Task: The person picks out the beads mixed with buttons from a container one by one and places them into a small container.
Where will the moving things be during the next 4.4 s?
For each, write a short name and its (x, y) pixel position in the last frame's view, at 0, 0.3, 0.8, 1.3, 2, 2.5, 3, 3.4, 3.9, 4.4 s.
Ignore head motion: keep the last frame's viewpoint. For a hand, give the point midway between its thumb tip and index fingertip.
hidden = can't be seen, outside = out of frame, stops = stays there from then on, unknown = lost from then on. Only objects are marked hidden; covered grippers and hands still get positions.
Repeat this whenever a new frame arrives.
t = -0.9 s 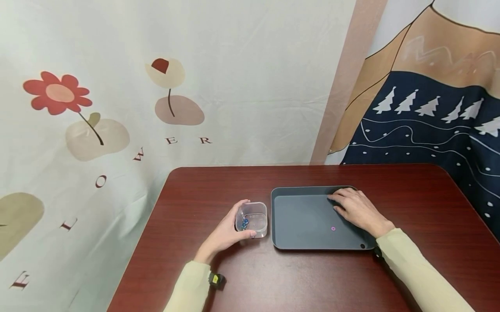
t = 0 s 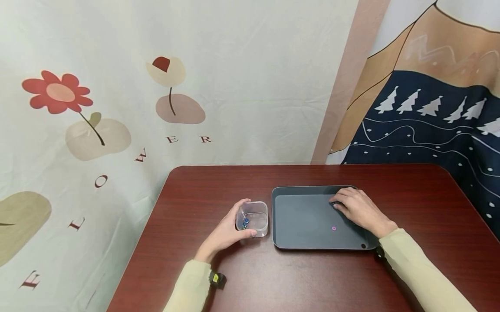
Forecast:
blue bead: (332, 204) (335, 201) (331, 199) (318, 201) (290, 205) (272, 206) (261, 210) (263, 217) (266, 226) (266, 226)
right hand: (326, 204) (328, 202) (327, 202) (313, 204) (283, 208) (263, 209) (253, 213) (252, 215) (264, 213) (294, 209)

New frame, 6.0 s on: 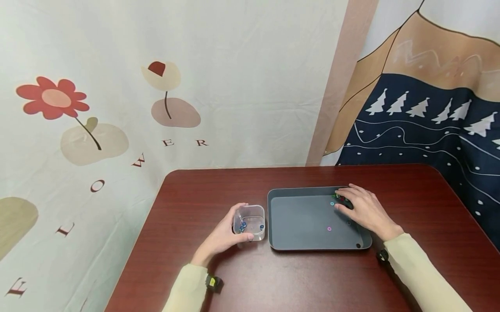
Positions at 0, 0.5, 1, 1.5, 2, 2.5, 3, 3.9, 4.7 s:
green bead: hidden hidden hidden (337, 204) (338, 205) (339, 203) (342, 199) (308, 203) (266, 210)
right hand: (331, 200) (331, 201) (330, 203) (330, 205) (331, 206) (332, 205) (336, 202) (302, 206) (259, 214)

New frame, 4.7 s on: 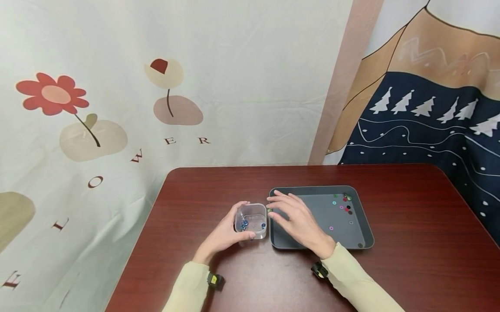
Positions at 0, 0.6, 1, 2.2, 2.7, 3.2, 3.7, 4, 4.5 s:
green bead: (269, 210) (259, 211) (259, 212) (261, 216) stops
right hand: (261, 213) (252, 213) (252, 214) (255, 212) (279, 208) (310, 203) (330, 200) (334, 199) (336, 199)

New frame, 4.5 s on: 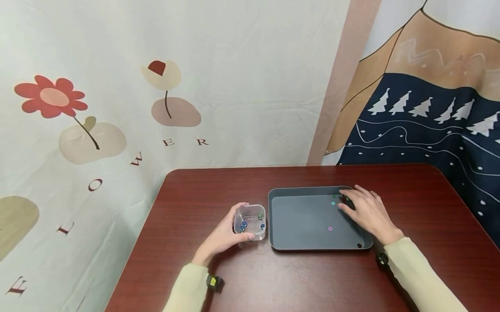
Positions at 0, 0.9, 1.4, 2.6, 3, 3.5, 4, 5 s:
olive-gold bead: hidden hidden (342, 204) (340, 197) (329, 197) (301, 201) (275, 207) (256, 213)
right hand: (335, 200) (336, 202) (336, 204) (334, 200) (322, 200) (294, 204) (268, 209) (250, 216)

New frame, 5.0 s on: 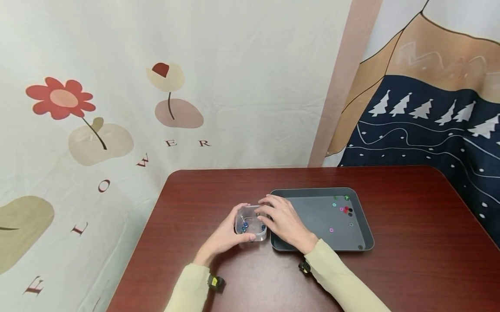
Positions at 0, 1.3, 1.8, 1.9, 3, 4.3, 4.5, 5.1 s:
olive-gold bead: (257, 214) (248, 228) stops
right hand: (251, 217) (287, 208) (315, 205) (319, 205) (337, 202) (341, 202) (341, 202) (337, 205)

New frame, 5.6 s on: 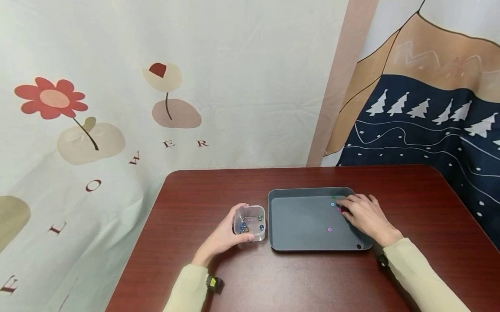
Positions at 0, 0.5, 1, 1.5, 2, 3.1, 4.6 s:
green bead: (341, 207) (342, 209) (342, 206) (343, 201) (330, 201) (278, 210) (255, 214)
right hand: (335, 209) (336, 211) (336, 208) (336, 205) (325, 205) (272, 215) (248, 216)

